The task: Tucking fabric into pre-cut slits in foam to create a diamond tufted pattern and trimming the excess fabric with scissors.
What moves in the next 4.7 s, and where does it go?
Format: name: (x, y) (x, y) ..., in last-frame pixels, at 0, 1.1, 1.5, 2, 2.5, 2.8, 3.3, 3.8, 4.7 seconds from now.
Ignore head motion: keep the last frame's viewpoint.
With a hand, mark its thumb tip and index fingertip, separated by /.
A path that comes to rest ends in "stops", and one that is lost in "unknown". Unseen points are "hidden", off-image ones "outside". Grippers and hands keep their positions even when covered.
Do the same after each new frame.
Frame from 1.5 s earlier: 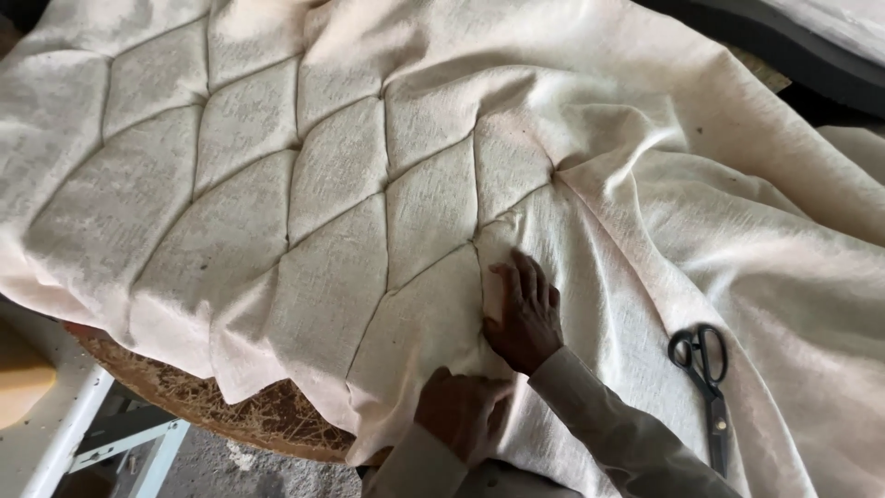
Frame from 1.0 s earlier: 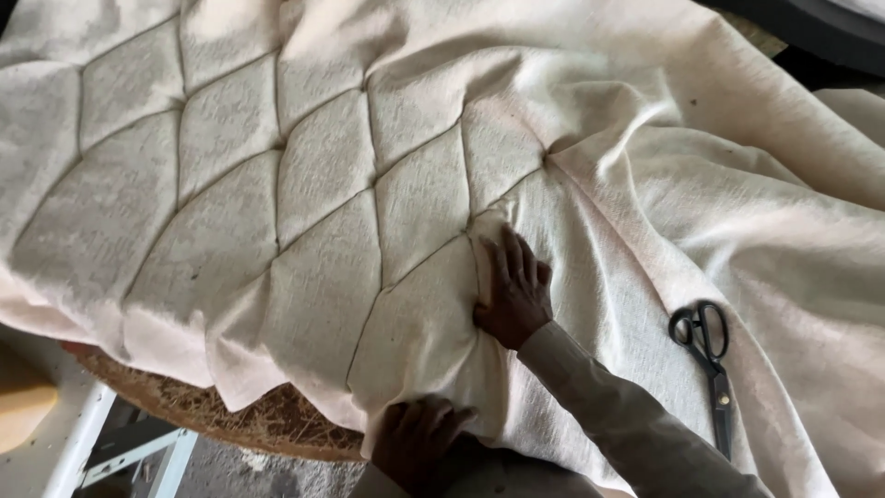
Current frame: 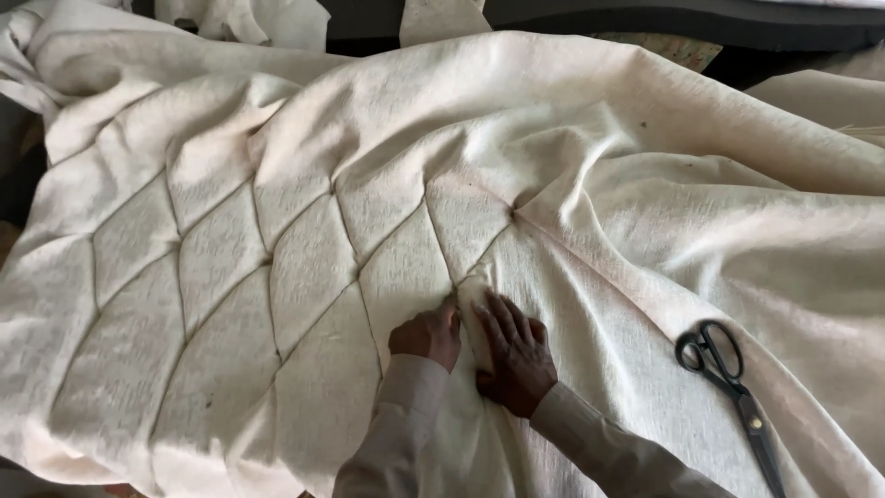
left hand: (454, 317)/(455, 312) (481, 284)/(473, 271) (477, 276)/(472, 275) (483, 273)/(476, 273) (478, 275)/(477, 268) (476, 280)/(475, 258) (499, 259)/(486, 257) (482, 255)/(478, 260) (484, 273)/(480, 272)
right hand: (483, 379)/(476, 306) (491, 251)/(484, 248) (484, 254)/(489, 248) (488, 252)/(488, 246) (488, 249)/(492, 248) (494, 236)/(496, 239) (519, 220)/(514, 214) (520, 209)/(518, 207) (512, 235)/(496, 245)

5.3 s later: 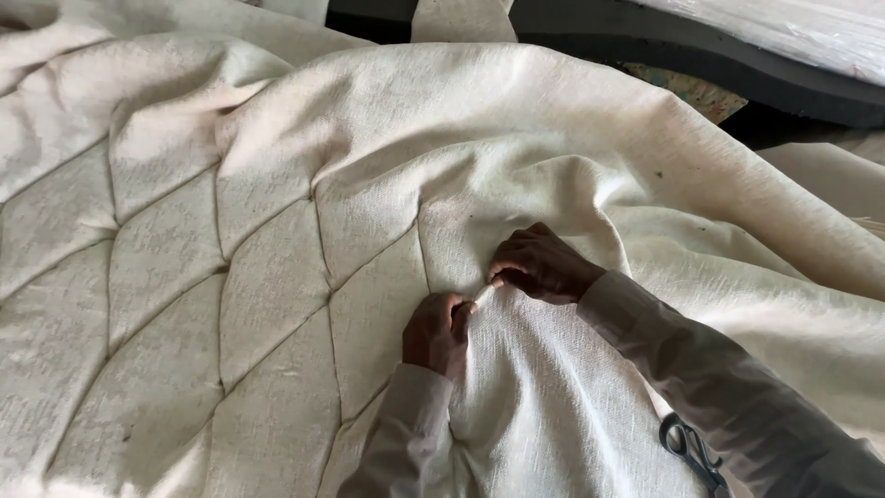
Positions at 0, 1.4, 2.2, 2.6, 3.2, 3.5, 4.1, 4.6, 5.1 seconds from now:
left hand: (474, 303)/(465, 303) (437, 310)/(428, 262) (442, 344)/(441, 337) (442, 337)/(439, 336) (439, 342)/(434, 340) (435, 332)/(438, 329) (437, 333)/(443, 327) (433, 335)/(435, 328) (439, 332)/(445, 327)
right hand: (493, 283)/(495, 280) (505, 271)/(503, 273) (484, 280)/(503, 267) stops

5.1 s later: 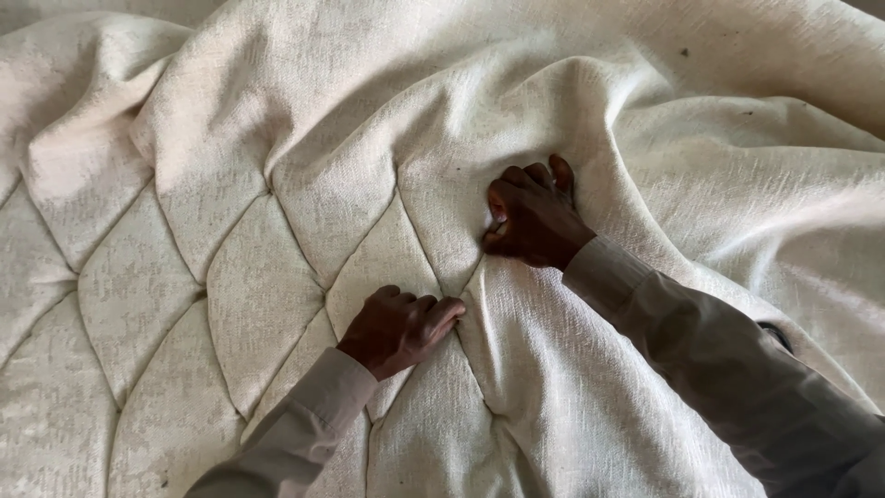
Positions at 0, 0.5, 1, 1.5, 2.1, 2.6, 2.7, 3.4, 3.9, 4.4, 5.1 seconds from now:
left hand: (447, 315)/(451, 308) (446, 319)/(440, 316) (441, 326)/(438, 319) (450, 321)/(446, 316) (454, 321)/(450, 319) (453, 328)/(450, 325) (454, 327)/(452, 320) (453, 330)/(446, 323) (450, 318)/(441, 325) (481, 313)/(469, 275) (523, 324)/(484, 273)
right hand: (486, 239)/(505, 218) (491, 237)/(507, 218) (489, 238)/(506, 221) (490, 239)/(510, 218) (493, 238)/(512, 219) (498, 235)/(508, 221) (498, 235)/(509, 221) (494, 238)/(507, 221) (496, 236)/(509, 223) (493, 236)/(508, 219) (510, 197)/(503, 184)

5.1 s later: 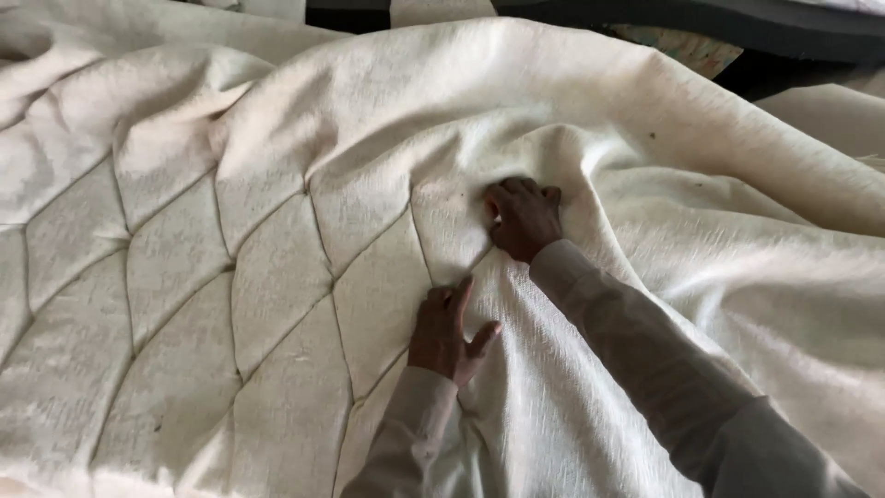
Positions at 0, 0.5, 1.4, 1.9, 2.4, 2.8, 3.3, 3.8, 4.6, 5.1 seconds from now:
cream upholstery fabric: (426, 257) (427, 251) (438, 244) (420, 265) (415, 265) (421, 270) (422, 277) (426, 282) stops
left hand: (496, 328)/(469, 282) (514, 314)/(476, 271) (519, 253)/(508, 259) (524, 285)/(498, 248) (420, 314)/(384, 265) (426, 314)/(402, 243) (438, 316)/(404, 246) (443, 316)/(405, 246) (439, 317)/(409, 249) (440, 323)/(407, 257)
right hand: (499, 227)/(494, 215) (505, 229)/(502, 198) (528, 178)/(533, 189) (559, 172)/(565, 145) (464, 301)/(458, 288) (458, 383)/(450, 367) (468, 447)/(464, 421) (460, 449)/(463, 449) (473, 441)/(460, 426) (466, 434)/(466, 415)

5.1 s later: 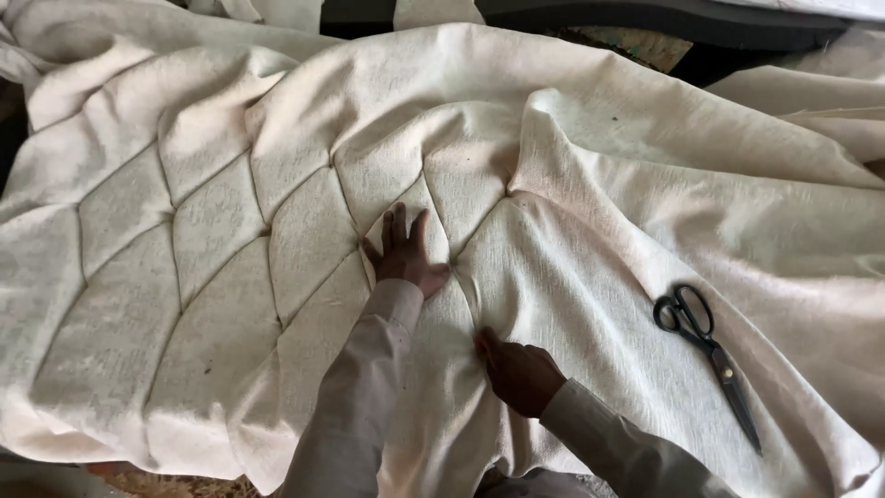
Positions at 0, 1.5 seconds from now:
black tailor's scissors: (714, 349) (712, 387)
left hand: (456, 263)/(423, 210) (450, 265)/(428, 193)
right hand: (486, 357)/(484, 343) (745, 378)/(698, 338)

